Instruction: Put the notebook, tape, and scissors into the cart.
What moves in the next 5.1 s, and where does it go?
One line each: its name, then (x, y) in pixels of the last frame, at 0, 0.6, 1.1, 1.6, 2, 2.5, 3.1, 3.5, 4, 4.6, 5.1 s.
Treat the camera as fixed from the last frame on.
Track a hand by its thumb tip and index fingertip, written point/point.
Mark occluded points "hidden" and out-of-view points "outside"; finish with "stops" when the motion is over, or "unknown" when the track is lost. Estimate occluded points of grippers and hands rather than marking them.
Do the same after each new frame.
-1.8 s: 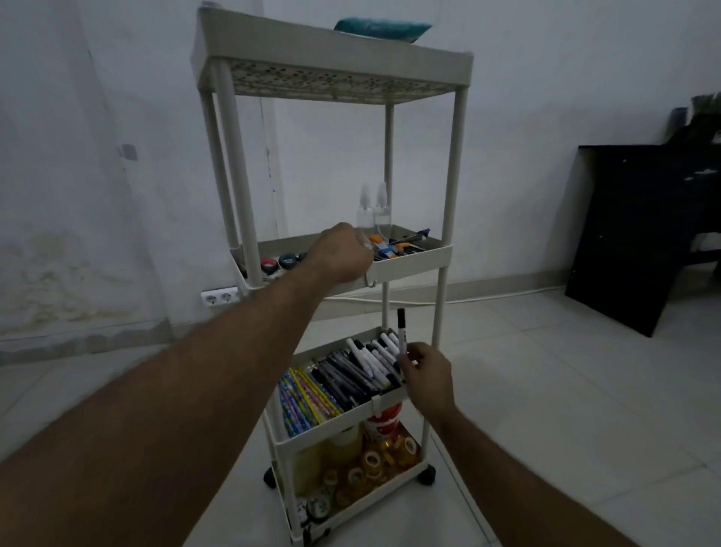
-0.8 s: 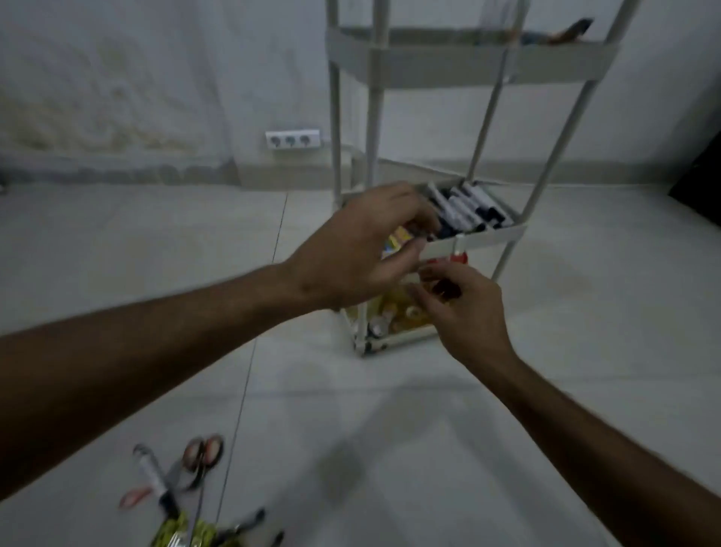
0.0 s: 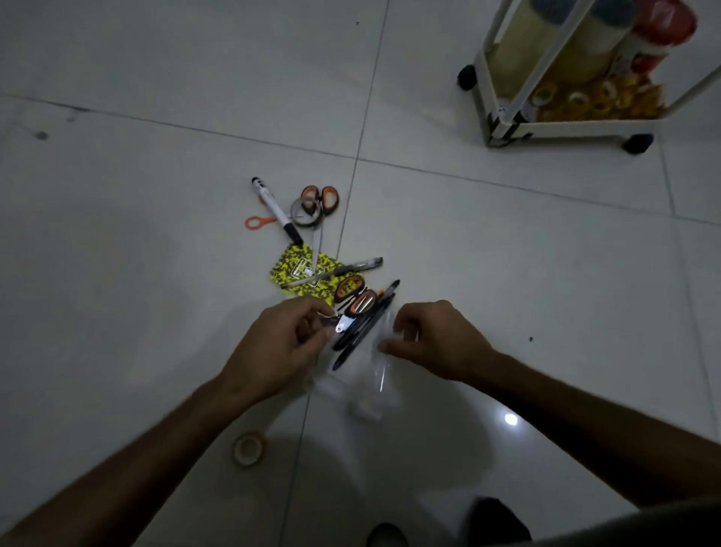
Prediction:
small clear spray bottle: (344, 397) (339, 394) (462, 100) hidden hidden hidden hidden outside stops
small clear spray bottle: (382, 359) (398, 336) (516, 104) hidden hidden hidden hidden outside stops
left hand: (331, 332)/(334, 319) (350, 410)/(352, 379) (462, 135)/(460, 102) unknown
right hand: (380, 343)/(398, 331) (397, 328)/(407, 330) (518, 93)/(527, 86) unknown

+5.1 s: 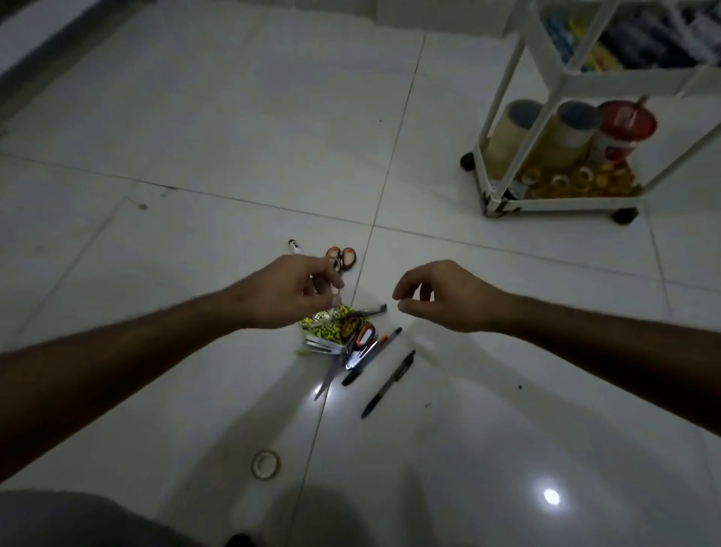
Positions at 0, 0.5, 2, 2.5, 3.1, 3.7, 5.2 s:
grey pen with black cap: (389, 383) (382, 394) (404, 314) (407, 286) (432, 240) outside hidden
black pen: (373, 355) (373, 355) (418, 320) (426, 303) (453, 281) outside hidden
clear gel pen: (351, 316) (351, 316) (364, 312) (362, 300) (403, 257) outside hidden
left hand: (339, 300)/(341, 290) (325, 377)/(323, 375) (341, 320)/(346, 316) (342, 308)/(346, 308) (401, 266)/(405, 258) (706, 22)/(701, 30) outside/(620, 5)
right hand: (400, 304)/(397, 302) (402, 383)/(390, 371) (421, 330)/(419, 330) (423, 316)/(417, 326) (440, 286)/(430, 278) (694, 37)/(657, 70) (684, 11)/(691, 10)

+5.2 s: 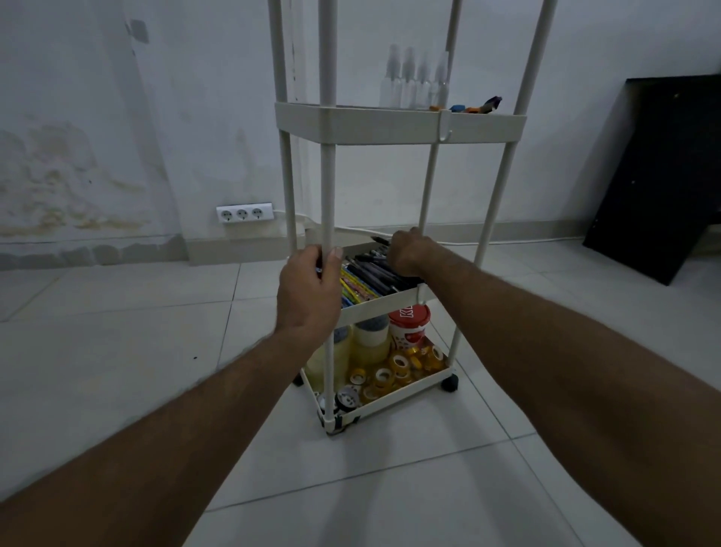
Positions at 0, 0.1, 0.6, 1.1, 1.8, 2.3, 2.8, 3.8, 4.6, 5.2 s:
left hand: (336, 245)/(337, 267) (336, 246)/(338, 265) (325, 282)/(320, 269) (132, 523)/(135, 508) outside outside outside outside outside (195, 524)/(208, 507)
right hand: (393, 252)/(399, 249) (396, 257)/(401, 245) (401, 274)/(405, 250) (255, 479)/(261, 464) outside outside outside outside outside (263, 508)/(249, 516)

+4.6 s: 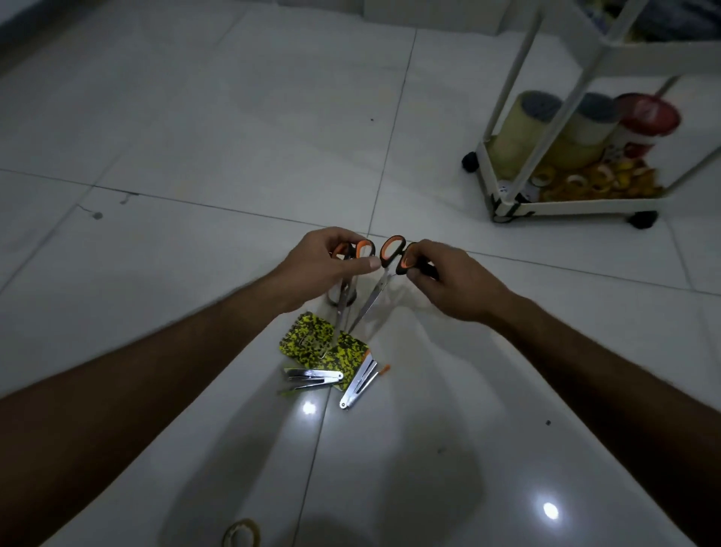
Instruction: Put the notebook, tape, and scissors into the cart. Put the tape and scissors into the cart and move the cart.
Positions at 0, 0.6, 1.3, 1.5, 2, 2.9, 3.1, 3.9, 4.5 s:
white marker with black cap: (428, 270) (690, 298) outside outside hidden hidden hidden hidden hidden
black and orange scissors: (350, 271) (449, 207) (588, 77) outside outside outside outside outside outside
black and orange scissors: (390, 268) (509, 208) (632, 38) outside outside outside outside outside outside
left hand: (377, 262)/(368, 245) (470, 185)/(471, 184) outside/(632, 15) outside outside outside unknown
right hand: (412, 271)/(409, 269) (545, 186)/(535, 186) (694, 2)/(685, 3) outside outside outside outside outside outside

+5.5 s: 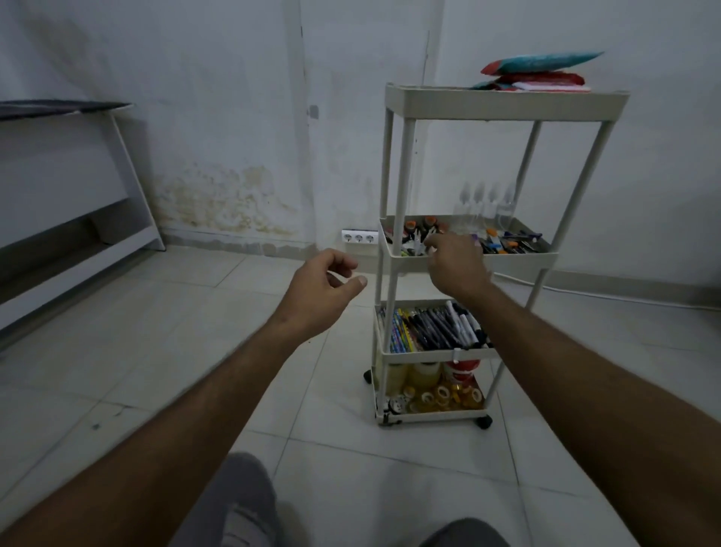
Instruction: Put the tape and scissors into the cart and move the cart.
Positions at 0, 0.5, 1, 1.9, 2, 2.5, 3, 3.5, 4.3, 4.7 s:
silver and green stapler: hidden outside outside (233, 524) (233, 528) (259, 534) (277, 489) (353, 391) (497, 256) (488, 210)
silver and orange stapler: hidden outside outside (237, 534) (243, 534) (261, 531) (279, 488) (351, 396) (514, 249) (496, 202)
yellow and black patterned notebook: hidden outside outside outside outside (238, 545) (252, 506) (315, 400) (376, 273) (387, 235)
left hand: (362, 274)/(355, 266) (274, 385)/(274, 369) outside/(228, 546) (247, 523)/(250, 524) (247, 525)/(250, 525) outside/(215, 523) (246, 497)/(251, 490) (313, 382)/(318, 378) (376, 249)/(379, 247) (389, 209)/(391, 213)
right hand: (436, 257)/(426, 248) (295, 401)/(298, 396) outside (247, 535)/(249, 532) (246, 543)/(251, 536) (268, 538)/(270, 539) (292, 488)/(287, 493) (353, 398)/(358, 399) (494, 266)/(498, 276) (484, 225)/(499, 226)

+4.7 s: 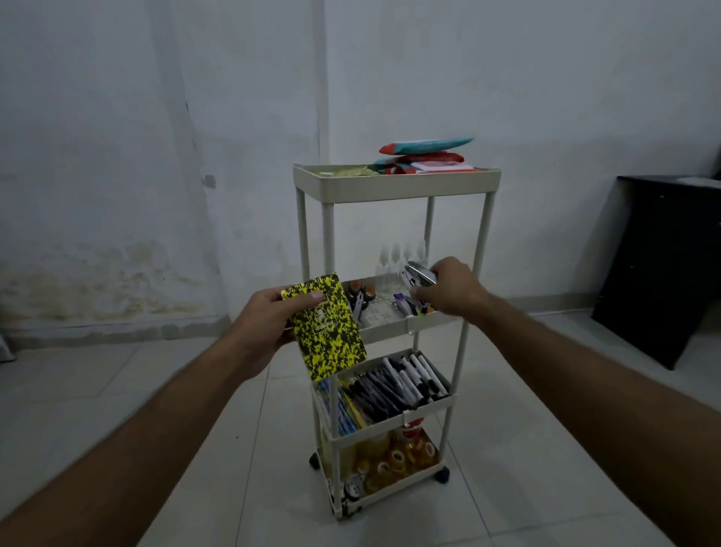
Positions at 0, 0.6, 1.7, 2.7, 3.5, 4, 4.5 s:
silver and green stapler: (413, 277) (402, 307) (402, 307) (402, 307) hidden hidden hidden
silver and orange stapler: (422, 273) (397, 281) hidden (392, 258) hidden hidden hidden
yellow and black patterned notebook: (326, 327) (332, 326) (367, 300) (356, 169) (354, 176) hidden hidden
left hand: (322, 297)/(324, 299) (325, 300)/(328, 300) (360, 271)/(357, 267) (340, 170)/(341, 167) (340, 312)/(319, 243) outside/(149, 532) outside
right hand: (413, 291)/(426, 291) (390, 285)/(405, 287) (379, 248)/(372, 250) (373, 172)/(392, 169) (342, 288)/(356, 248) outside/(231, 513) outside

